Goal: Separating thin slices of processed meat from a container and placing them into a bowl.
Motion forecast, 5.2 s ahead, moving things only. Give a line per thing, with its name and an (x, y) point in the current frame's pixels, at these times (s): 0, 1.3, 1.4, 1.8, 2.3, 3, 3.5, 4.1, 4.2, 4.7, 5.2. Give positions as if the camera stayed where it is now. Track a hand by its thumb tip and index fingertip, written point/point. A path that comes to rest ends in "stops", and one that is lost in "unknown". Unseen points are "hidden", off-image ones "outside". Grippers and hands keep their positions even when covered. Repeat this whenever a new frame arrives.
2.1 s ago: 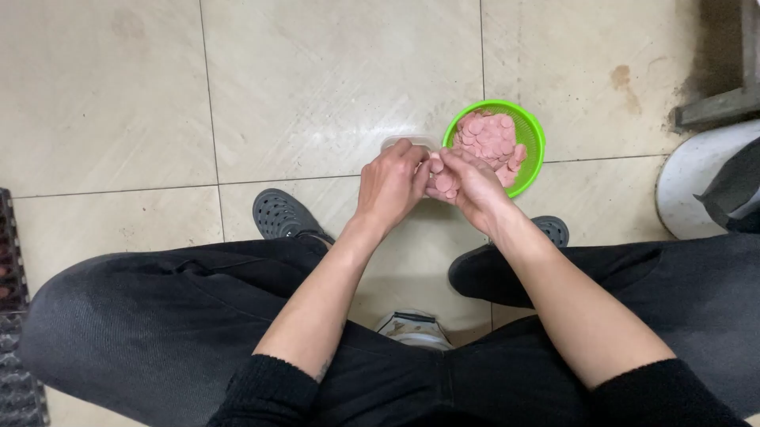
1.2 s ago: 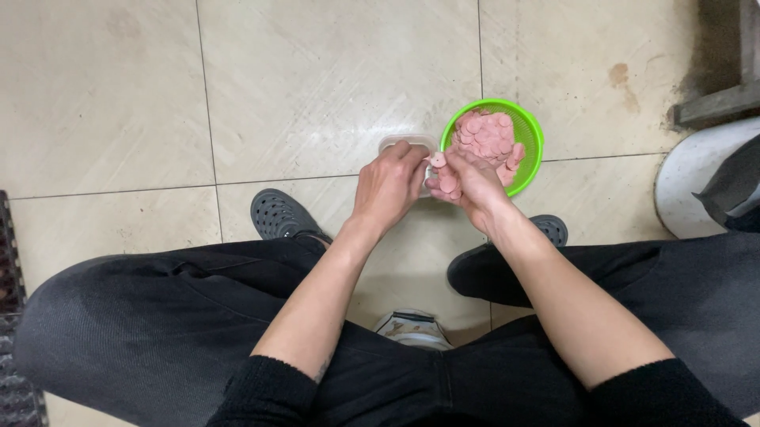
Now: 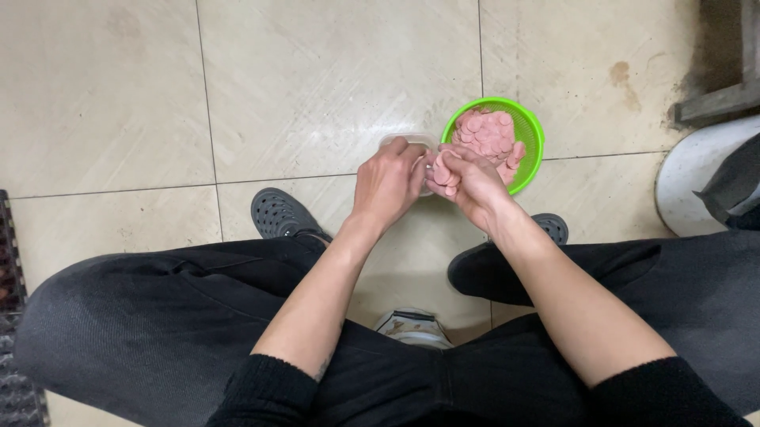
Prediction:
left hand: (422, 160)/(422, 157) (412, 160)/(413, 150) (417, 162)/(420, 150) (422, 164)/(426, 159) (416, 163)/(414, 167) (409, 157)/(413, 151) (423, 167)/(418, 168) (415, 165)/(411, 169) (407, 166)/(404, 169) (419, 161)/(423, 152) (415, 157)/(411, 163)
right hand: (447, 151)/(445, 146) (442, 164)/(434, 155) (440, 163)/(433, 156) (430, 162)/(420, 155) (439, 154)/(428, 153) (447, 154)/(441, 154) (440, 155)/(435, 151) (456, 156)/(449, 149) (453, 157)/(448, 150) (431, 160)/(425, 156) (434, 164)/(426, 157)

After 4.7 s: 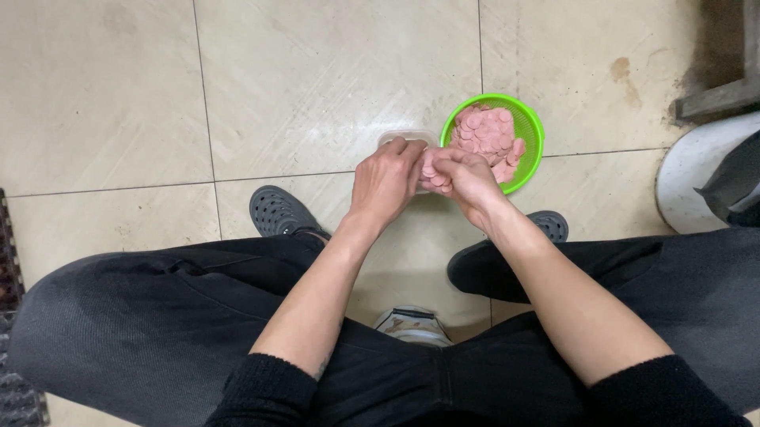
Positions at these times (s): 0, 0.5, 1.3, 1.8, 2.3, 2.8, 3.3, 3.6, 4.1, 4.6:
left hand: (418, 159)/(422, 150) (414, 156)/(410, 162) (401, 163)/(405, 161) (414, 162)/(416, 160) (403, 165)/(402, 171) (417, 160)/(421, 151) stops
right hand: (430, 158)/(424, 155) (433, 162)/(425, 155) (444, 155)/(438, 154) (434, 160)/(429, 154) (448, 160)/(444, 146) (436, 151)/(432, 150) (439, 157)/(436, 150) (450, 155)/(444, 148) stops

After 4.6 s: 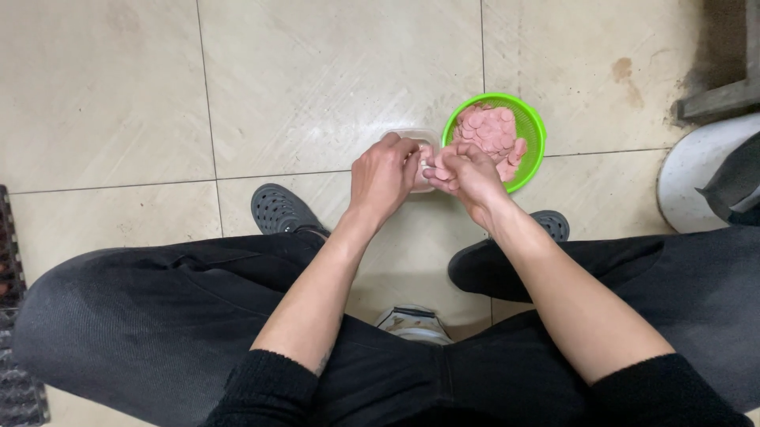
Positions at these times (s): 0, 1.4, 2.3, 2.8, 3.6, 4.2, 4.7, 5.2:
left hand: (417, 158)/(418, 153) (426, 159)/(423, 162) (433, 165)/(428, 160) (425, 160)/(424, 152) (414, 150)/(417, 146) (420, 157)/(419, 151) (415, 158)/(422, 153) (422, 159)/(424, 154)
right hand: (447, 153)/(445, 148) (443, 147)/(442, 143) (443, 149)/(447, 145) (437, 151)/(434, 152) (463, 138)/(457, 144) (447, 149)/(439, 153) (460, 155)/(456, 145) (432, 157)/(428, 149)

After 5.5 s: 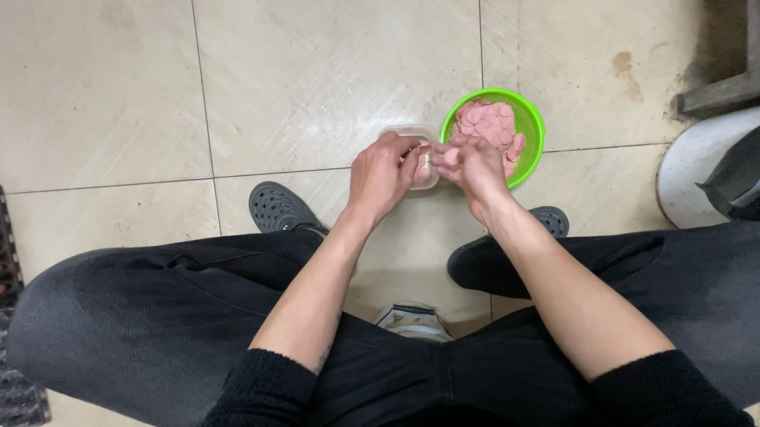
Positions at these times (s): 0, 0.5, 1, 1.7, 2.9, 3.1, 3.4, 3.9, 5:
bunch of pink meat slices: (451, 158) (444, 164) (456, 170) (442, 174) hidden hidden hidden hidden hidden
left hand: (417, 153)/(421, 146) (423, 161)/(428, 146) (418, 154)/(416, 151) (436, 168)/(439, 157) (439, 177)/(436, 169) (439, 176)/(435, 173) (408, 161)/(411, 160) stops
right hand: (461, 152)/(456, 139) (463, 136)/(447, 135) (470, 135)/(454, 135) (477, 118)/(439, 135) (502, 111)/(460, 122) (498, 110)/(452, 124) (499, 116)/(462, 125) (527, 100)/(523, 103) (480, 145)/(482, 140)

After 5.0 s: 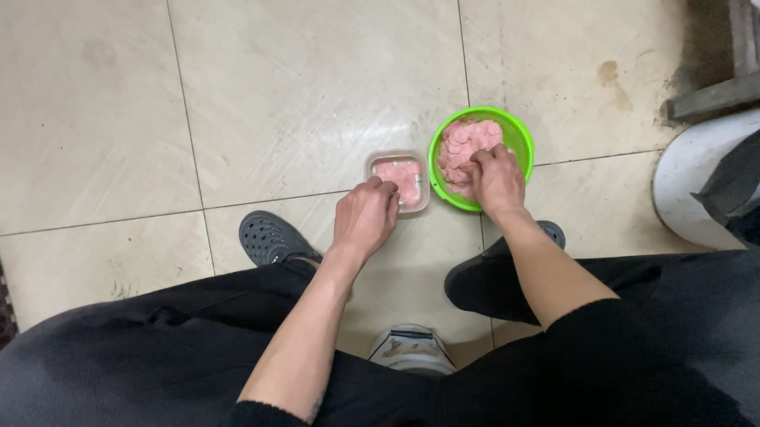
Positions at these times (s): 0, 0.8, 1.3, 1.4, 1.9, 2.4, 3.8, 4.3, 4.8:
bunch of pink meat slices: (480, 161) (501, 150) (455, 181) (454, 195) (437, 197) (436, 189) (437, 199) (439, 196) (444, 178)
left hand: (393, 196)/(393, 194) (396, 198)/(395, 197) (411, 182)/(415, 175) (410, 178)/(416, 169) (420, 195)/(426, 184) (410, 186)/(406, 186) (420, 192)/(419, 190) (424, 194)/(415, 199) (399, 183)/(398, 182)
right hand: (470, 169)/(472, 164) (508, 146)/(507, 141) (462, 173)/(444, 162) (460, 192)/(441, 174) (433, 195)/(426, 172) (437, 187)/(433, 165) (449, 162)/(424, 174) (439, 174)/(432, 173) (448, 181)/(445, 162)

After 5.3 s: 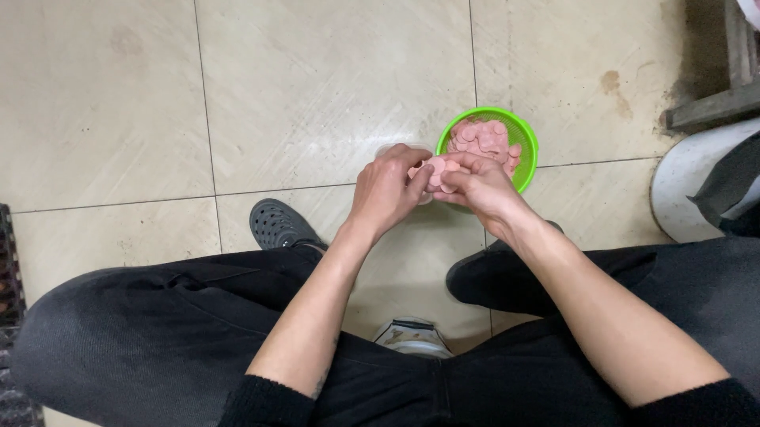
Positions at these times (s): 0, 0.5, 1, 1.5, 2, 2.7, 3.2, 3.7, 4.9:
bunch of pink meat slices: (439, 174) (452, 173) (449, 174) (452, 176) (459, 168) (441, 176) (451, 170) (442, 171) (445, 172)
left hand: (426, 168)/(428, 159) (414, 158)/(415, 156) (423, 166)/(422, 162) (431, 169)/(428, 170) (402, 168)/(405, 165) (420, 165)/(420, 163) (400, 165)/(398, 164) (426, 171)/(426, 166) (431, 172)/(428, 171)
right hand: (445, 176)/(438, 159) (454, 165)/(449, 158) (454, 156)/(449, 156) (455, 159)/(450, 157) (463, 166)/(457, 151) (445, 172)/(435, 160) (455, 163)/(448, 151) (446, 175)/(441, 158) (450, 162)/(443, 157)

